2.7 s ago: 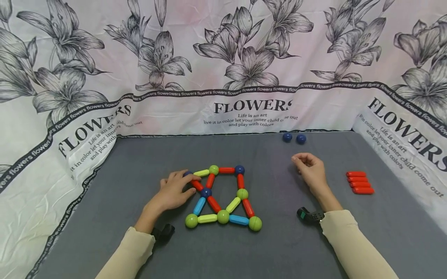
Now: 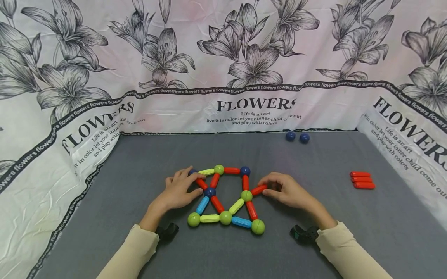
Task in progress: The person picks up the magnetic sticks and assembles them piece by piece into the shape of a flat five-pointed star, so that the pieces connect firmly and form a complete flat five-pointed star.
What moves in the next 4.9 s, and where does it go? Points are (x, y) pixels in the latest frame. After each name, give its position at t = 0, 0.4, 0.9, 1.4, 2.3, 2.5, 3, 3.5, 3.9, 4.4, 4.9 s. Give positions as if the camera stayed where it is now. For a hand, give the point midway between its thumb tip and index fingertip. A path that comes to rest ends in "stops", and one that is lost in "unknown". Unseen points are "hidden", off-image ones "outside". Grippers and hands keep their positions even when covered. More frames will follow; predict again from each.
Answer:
multicolored magnetic star assembly: (226, 198) (225, 199) (223, 196) (217, 192) stops
red magnetic stick: (259, 190) (260, 192) (253, 196) stops
red magnetic stick: (365, 186) (365, 186) (365, 186) (364, 186) (363, 185) (363, 185) (311, 169) (259, 179) (256, 179) stops
right hand: (263, 190) (265, 193) (271, 189) (332, 167) (362, 185) (361, 185) (312, 171) (263, 180) (257, 180) (258, 179) (298, 152)

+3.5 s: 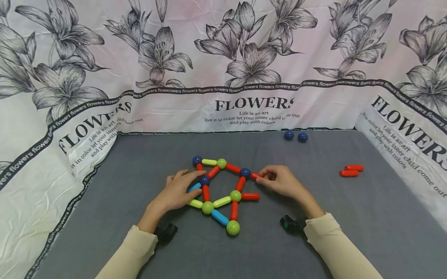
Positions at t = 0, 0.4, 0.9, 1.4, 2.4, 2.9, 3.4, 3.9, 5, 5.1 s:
dark blue magnetic ball: (303, 137) (303, 137) (303, 137) (303, 137) (302, 141) (297, 152) (283, 173) (267, 189) (265, 195) (265, 195)
right hand: (261, 179) (256, 180) (256, 178) (296, 151) (302, 140) (296, 151) (282, 173) (268, 187) (258, 191) (258, 191)

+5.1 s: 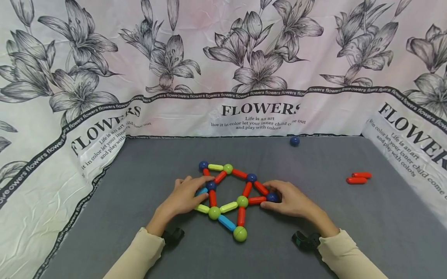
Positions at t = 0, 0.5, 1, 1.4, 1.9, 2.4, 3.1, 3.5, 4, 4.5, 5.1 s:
multicolored magnetic star assembly: (223, 196) (222, 194) (223, 195) (224, 195) (223, 191) (225, 189) (224, 188) stops
red magnetic stick: (257, 201) (249, 205) (240, 206) stops
dark blue magnetic ball: (272, 198) (266, 204) (242, 223) stops
left hand: (216, 186) (205, 182) (207, 181) (200, 182) (196, 175) (207, 177) (209, 185) (208, 184) stops
right hand: (263, 196) (264, 204) (264, 210) (265, 206) (265, 210) (265, 210) (266, 208) (275, 198) (317, 171) (352, 174) (356, 176)

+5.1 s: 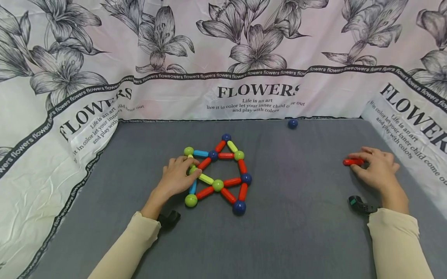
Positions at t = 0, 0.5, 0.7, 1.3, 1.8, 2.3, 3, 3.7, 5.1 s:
red magnetic stick: (353, 162) (346, 156) (328, 155) (265, 179) (259, 181) stops
red magnetic stick: (362, 159) (362, 159) (362, 159) (362, 159) (362, 159) (362, 159) (339, 159) (290, 163) (258, 165)
right hand: (353, 161) (342, 156) (326, 156) (264, 180) (259, 181) (328, 148) (338, 157) (289, 164) (258, 167)

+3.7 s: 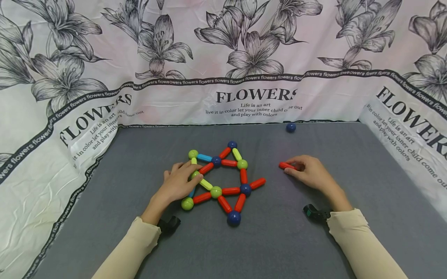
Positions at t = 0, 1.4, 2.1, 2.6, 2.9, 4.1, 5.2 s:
red magnetic stick: (288, 166) (256, 168) (254, 170) (255, 170) (253, 166) stops
dark blue magnetic ball: (291, 128) (291, 128) (291, 128) (291, 128) (291, 128) (278, 142) (268, 176)
right hand: (287, 167) (256, 170) (257, 171) (258, 170) (264, 161) (278, 144) (264, 178)

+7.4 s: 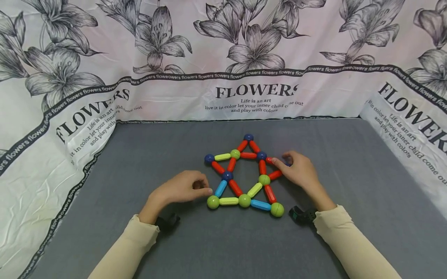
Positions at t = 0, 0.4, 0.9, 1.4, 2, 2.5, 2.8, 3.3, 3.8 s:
multicolored magnetic star assembly: (247, 174) (238, 171) (238, 174) (237, 176) (234, 179) stops
dark blue magnetic ball: (287, 162) (276, 161) hidden hidden hidden hidden hidden hidden hidden
left hand: (214, 193) (217, 177) (221, 183) (225, 181) (222, 185) stops
right hand: (280, 158) (271, 158) (259, 171) (253, 179) (251, 183) stops

